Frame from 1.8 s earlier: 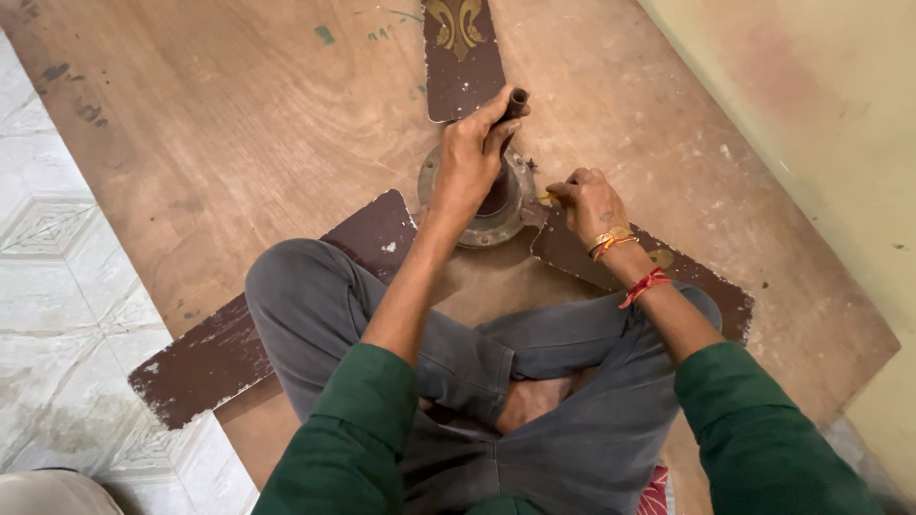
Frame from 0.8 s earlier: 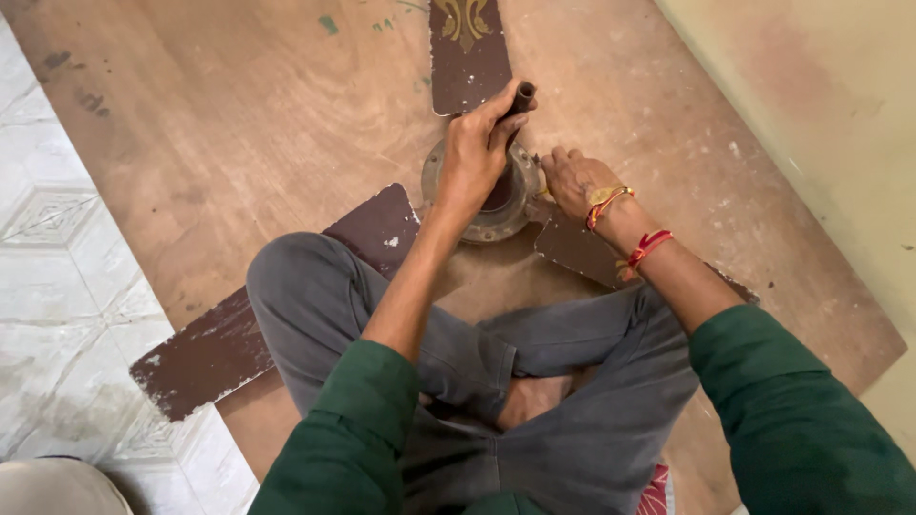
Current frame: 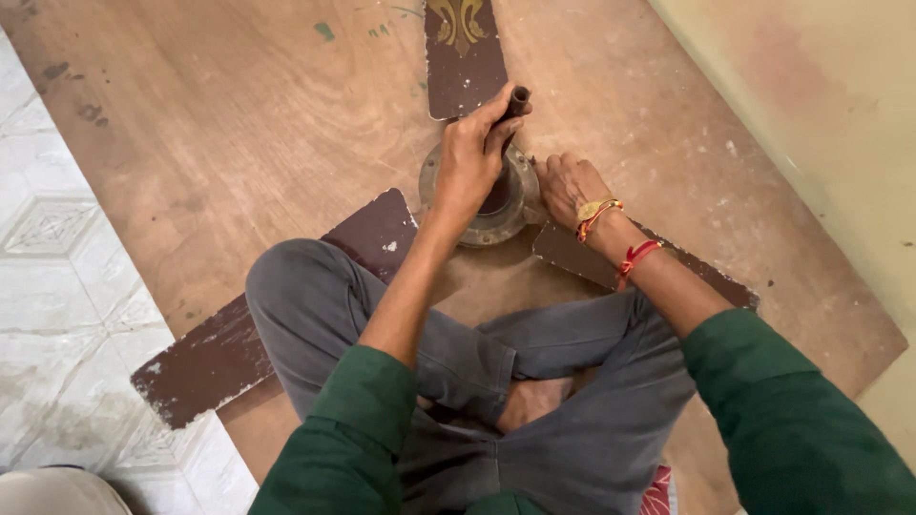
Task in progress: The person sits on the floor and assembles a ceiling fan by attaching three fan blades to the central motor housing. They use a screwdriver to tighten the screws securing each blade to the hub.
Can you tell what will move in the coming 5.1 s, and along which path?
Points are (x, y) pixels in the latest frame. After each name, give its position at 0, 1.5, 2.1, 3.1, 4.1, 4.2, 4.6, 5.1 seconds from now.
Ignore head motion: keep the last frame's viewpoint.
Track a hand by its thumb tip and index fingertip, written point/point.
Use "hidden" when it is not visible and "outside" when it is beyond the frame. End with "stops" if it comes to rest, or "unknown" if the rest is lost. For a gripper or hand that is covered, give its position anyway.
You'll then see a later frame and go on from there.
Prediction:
yellow screwdriver: hidden (542, 185) hidden (570, 238) (589, 269) (588, 268) (569, 281) (557, 147)
left hand: (514, 117)/(513, 80) (515, 115)/(514, 79) (519, 117)/(515, 80) (517, 121)/(517, 81) (415, 258)/(413, 230) (417, 257)/(417, 229) (417, 252)/(417, 219) (449, 242)/(431, 211)
right hand: (551, 187)/(551, 177) (545, 188)/(556, 184) (547, 203)/(543, 199) (575, 238)/(570, 238) (573, 245)/(569, 263) (572, 244)/(570, 262) (574, 245)/(566, 268) (543, 157)/(558, 153)

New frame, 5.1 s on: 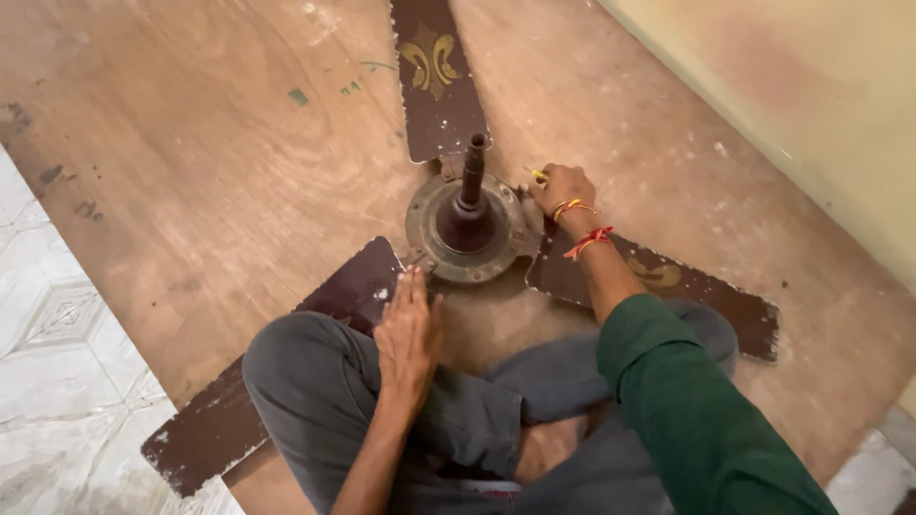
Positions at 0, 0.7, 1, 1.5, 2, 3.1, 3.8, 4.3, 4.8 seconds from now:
yellow screwdriver: (540, 176) (590, 194) (548, 309) (537, 301) (540, 302) (555, 251) (543, 251) (545, 260) (535, 269)
small dark metal shackle clamp with bolt: (522, 190) (554, 181) (494, 308) (482, 306) (480, 308) (507, 253) (498, 250) (501, 256) (492, 258)
left hand: (438, 299)/(415, 269) (449, 300)/(431, 252) (480, 303)/(485, 273) (480, 306)/(485, 293) (478, 300)/(481, 297) (503, 261)/(503, 253) (491, 238)/(487, 249) (495, 265)/(489, 264) (483, 250)/(474, 281)
right hand: (526, 188)/(542, 181) (562, 193)/(571, 188) (514, 314)/(518, 306) (509, 305)/(502, 302) (507, 305)/(509, 295) (533, 240)/(527, 260) (520, 246)/(515, 247) (526, 256)/(517, 260) (515, 269)/(511, 264)

